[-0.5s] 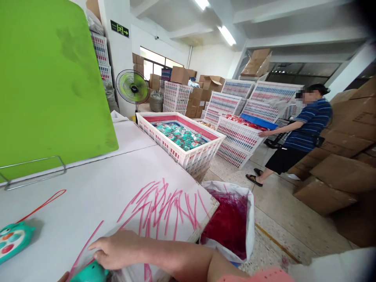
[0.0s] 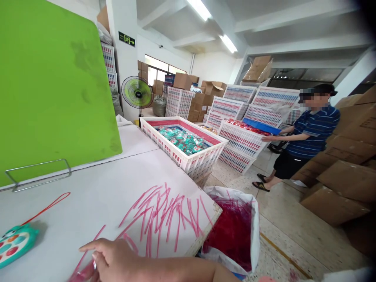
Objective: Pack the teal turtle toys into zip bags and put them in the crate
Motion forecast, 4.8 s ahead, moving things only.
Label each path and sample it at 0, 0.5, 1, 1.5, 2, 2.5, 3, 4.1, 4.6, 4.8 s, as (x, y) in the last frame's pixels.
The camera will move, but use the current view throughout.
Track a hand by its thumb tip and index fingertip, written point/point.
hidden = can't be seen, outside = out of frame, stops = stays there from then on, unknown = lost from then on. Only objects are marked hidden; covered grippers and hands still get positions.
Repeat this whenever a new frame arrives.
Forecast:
clear plastic bag with pink strip: (87, 275) outside outside outside outside outside outside hidden hidden hidden
teal turtle toy: (14, 244) (14, 244) (14, 244) (14, 244) (14, 244) (14, 244) (14, 244) (5, 256) (71, 233) (97, 234)
right hand: (96, 262)/(82, 252) (103, 250)/(91, 243) outside (101, 218)/(107, 211) (135, 191)/(135, 184) (100, 269)/(91, 271) (108, 246)/(103, 249) (3, 268)/outside (74, 243)/(65, 229) (101, 244)/(91, 231)

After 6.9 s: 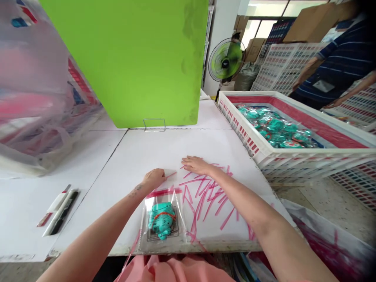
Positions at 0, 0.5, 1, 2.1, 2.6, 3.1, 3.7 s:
bunch of pink peel-off strips: (209, 192) (220, 195) (234, 212) (242, 224) (250, 206) (218, 220) (228, 205)
left hand: (164, 180)/(163, 180) (193, 174)/(188, 167) (266, 233)/(236, 194) (245, 208)/(238, 216) (239, 205)/(230, 215) (211, 183)/(210, 192) (222, 202)/(219, 206)
right hand: (184, 169)/(180, 165) (194, 176)/(187, 169) (239, 196)/(232, 188) (241, 213)/(243, 220) (271, 173)/(266, 188) (200, 215)/(206, 223) (230, 185)/(223, 197)

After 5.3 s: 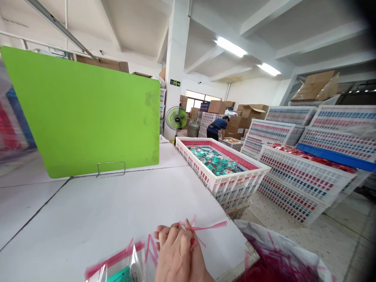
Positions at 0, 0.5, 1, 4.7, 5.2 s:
bunch of pink peel-off strips: (189, 233) (189, 234) (194, 244) hidden hidden
right hand: (186, 223)/(176, 231) (190, 229)/(174, 230) (201, 219)/(198, 241) unknown

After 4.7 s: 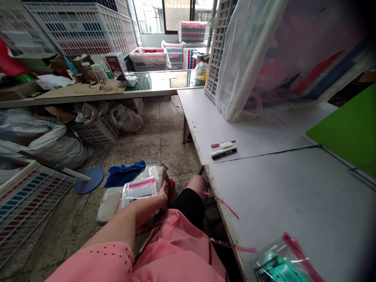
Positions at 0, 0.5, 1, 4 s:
red stool with padded top: (134, 197) (141, 192) (152, 184) hidden

